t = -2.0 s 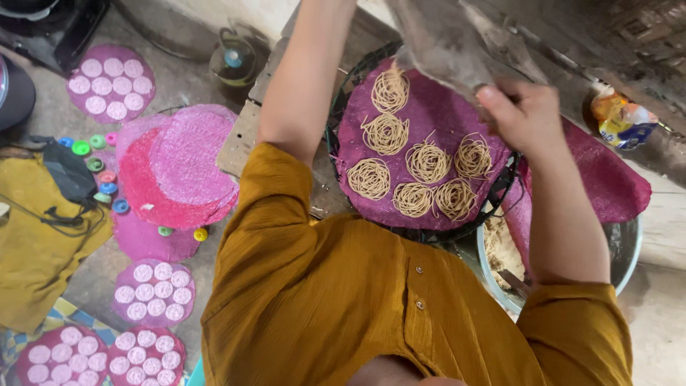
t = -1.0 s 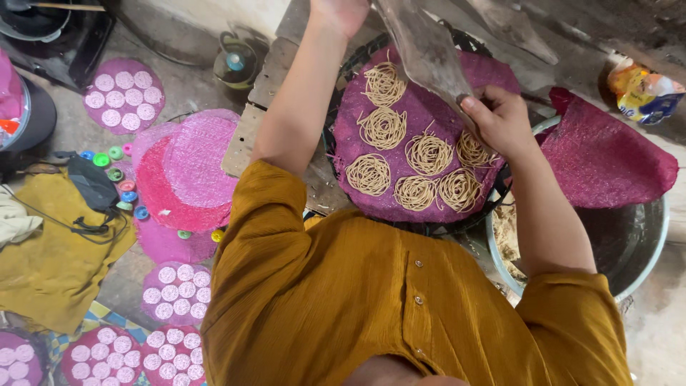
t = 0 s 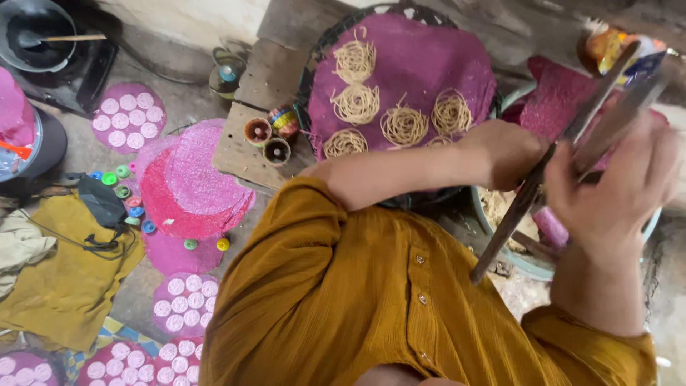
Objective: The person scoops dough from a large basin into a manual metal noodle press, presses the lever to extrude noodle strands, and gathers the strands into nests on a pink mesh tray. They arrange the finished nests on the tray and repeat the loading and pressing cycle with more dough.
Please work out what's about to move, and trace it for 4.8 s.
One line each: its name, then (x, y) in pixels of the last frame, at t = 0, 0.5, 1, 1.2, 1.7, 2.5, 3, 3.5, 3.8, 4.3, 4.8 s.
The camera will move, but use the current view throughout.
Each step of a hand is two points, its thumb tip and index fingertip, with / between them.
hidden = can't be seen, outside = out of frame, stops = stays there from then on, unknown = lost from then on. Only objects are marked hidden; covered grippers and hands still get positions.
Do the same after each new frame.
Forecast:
metal noodle press barrel with two handles: (549, 163) (543, 176) (488, 184) (488, 181) (425, 124) (426, 130) (428, 131) (423, 132) (423, 129) (448, 190) (440, 192)
wooden press plunger with white piston: (611, 127) (627, 210) (638, 267) (562, 217) (486, 183) (473, 181) (474, 182) (469, 182) (471, 184) (489, 210) (478, 210)
narrow wooden dough spatula: (535, 248) (535, 248) (535, 248) (535, 248) (535, 248) (535, 248) (535, 248) (535, 248) (535, 248) (529, 275) (509, 240)
left hand: (526, 167)/(528, 159) (526, 180)/(532, 168) (502, 173)/(527, 154) (511, 187)/(530, 166) (444, 167)/(457, 142) (444, 171)/(457, 149) (445, 173)/(459, 149) (442, 175)/(454, 152) (441, 164)/(461, 136) (474, 161)/(503, 163) (471, 165)/(485, 157)

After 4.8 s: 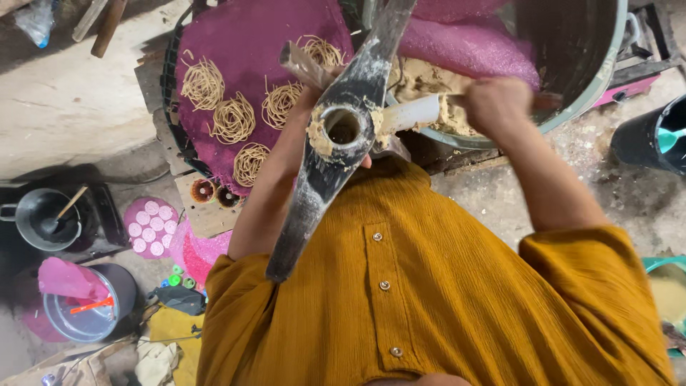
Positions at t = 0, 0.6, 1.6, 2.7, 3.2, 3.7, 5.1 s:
metal noodle press barrel with two handles: (342, 128) (354, 114) (428, 96) (415, 66) (423, 71) (422, 48) (424, 50)
wooden press plunger with white piston: (388, 118) (394, 105) (419, 97) (435, 91) (442, 94) (449, 78) (448, 82)
narrow wooden dough spatula: (498, 102) (485, 117) (526, 72) (532, 50) (521, 67) (546, 25) (510, 93)
left hand: (338, 86)/(363, 62) (367, 104)/(363, 61) (418, 82)/(427, 74) (398, 65)/(402, 51) (400, 74)/(410, 58) (416, 58)/(411, 51) (410, 55)/(411, 47)
right hand: (481, 93)/(493, 110) (452, 114)/(470, 114) (546, 86)/(542, 52) (544, 49)/(561, 25) (475, 64)/(469, 61) (569, 70)/(589, 51) (541, 119)/(540, 88)

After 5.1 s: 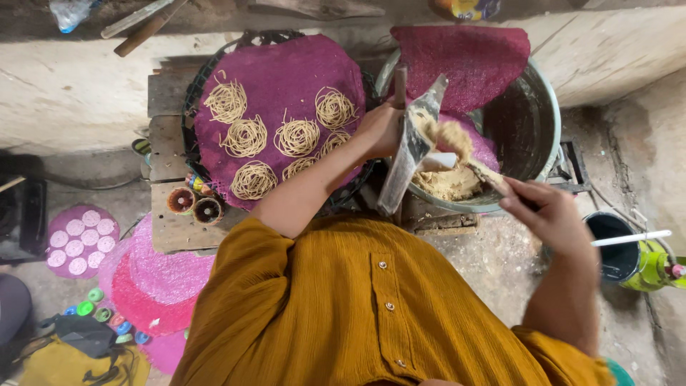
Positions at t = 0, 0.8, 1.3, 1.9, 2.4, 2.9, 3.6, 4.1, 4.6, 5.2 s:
metal noodle press barrel with two handles: (416, 132) (407, 123) (416, 121) (428, 124) (415, 112) (414, 104) (373, 65) (348, 33) (388, 44) (382, 39)
wooden press plunger with white piston: (431, 161) (420, 158) (428, 156) (443, 159) (419, 158) (416, 157) (402, 142) (400, 99) (428, 106) (429, 70)
narrow wooden dough spatula: (488, 175) (513, 142) (482, 162) (479, 157) (477, 159) (518, 163) (496, 153) (468, 165) (481, 165) (470, 170)
left hand: (405, 133)/(406, 127) (407, 127)/(403, 123) (401, 118)/(405, 103) (421, 129)/(417, 121) (412, 113)/(411, 109) (418, 113)/(418, 115) (388, 105)/(399, 96) (376, 61)/(388, 48) (413, 77)/(414, 57) (381, 32)/(393, 30)
right hand: (503, 203)/(503, 180) (528, 146)/(534, 136) (491, 174)/(505, 164) (479, 167)/(489, 163) (484, 175)/(490, 169) (525, 180)/(537, 170) (504, 164)/(515, 156) (481, 175)/(494, 168) (483, 180)/(490, 176) (474, 196)/(481, 189)

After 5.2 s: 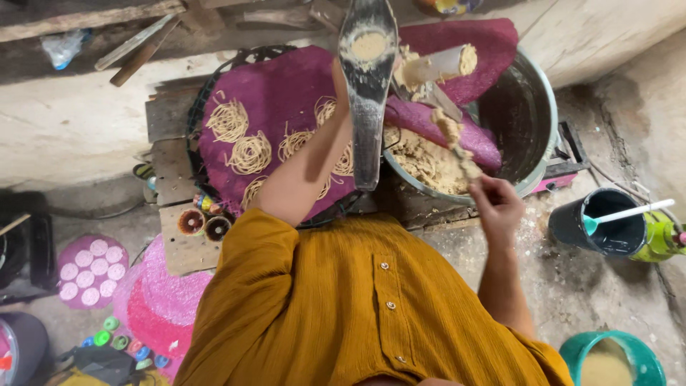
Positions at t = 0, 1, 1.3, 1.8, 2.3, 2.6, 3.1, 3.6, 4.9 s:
metal noodle press barrel with two handles: (368, 46) (236, 153) (317, 133) (327, 116) (272, 131) (274, 177) (277, 263) (285, 264) (283, 276)
wooden press plunger with white piston: (416, 71) (482, 120) (455, 100) (386, 92) (320, 112) (179, 196) (169, 219) (180, 216) (180, 234)
narrow wooden dough spatula: (465, 161) (464, 193) stops
noodle nest: (327, 110) (327, 110) (327, 110) (327, 110) (327, 110) (327, 110) (326, 135) (329, 137) (275, 140)
left hand: (366, 40)/(377, 36) (258, 172)/(263, 113) (319, 139)/(313, 115) (312, 119)/(309, 108) (286, 139)/(261, 114) (205, 200)/(204, 171) (191, 216)/(195, 183) (196, 211)/(202, 178) (193, 220)/(199, 187)
right hand: (472, 186)/(478, 178) (468, 143)/(480, 116) (440, 133)/(462, 82) (376, 153)/(409, 95) (352, 115)/(342, 52) (363, 102)/(352, 89) (357, 117)/(351, 117) (361, 135)/(359, 122) (312, 133)/(305, 133)

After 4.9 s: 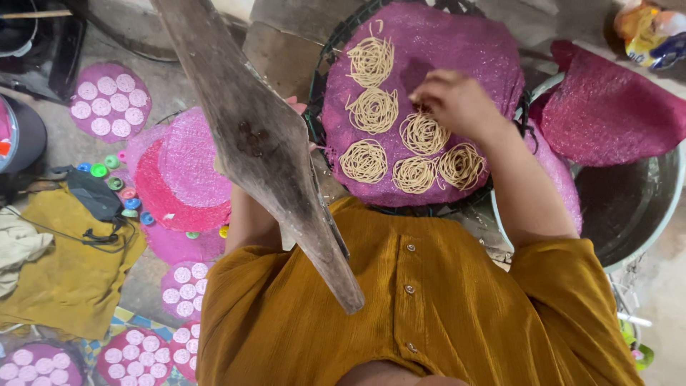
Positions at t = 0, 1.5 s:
wooden press plunger with white piston: (255, 137) (330, 119)
left hand: (278, 132)/(292, 96) (325, 128)/(313, 78)
right hand: (422, 97)/(415, 93) (538, 207)/(536, 189)

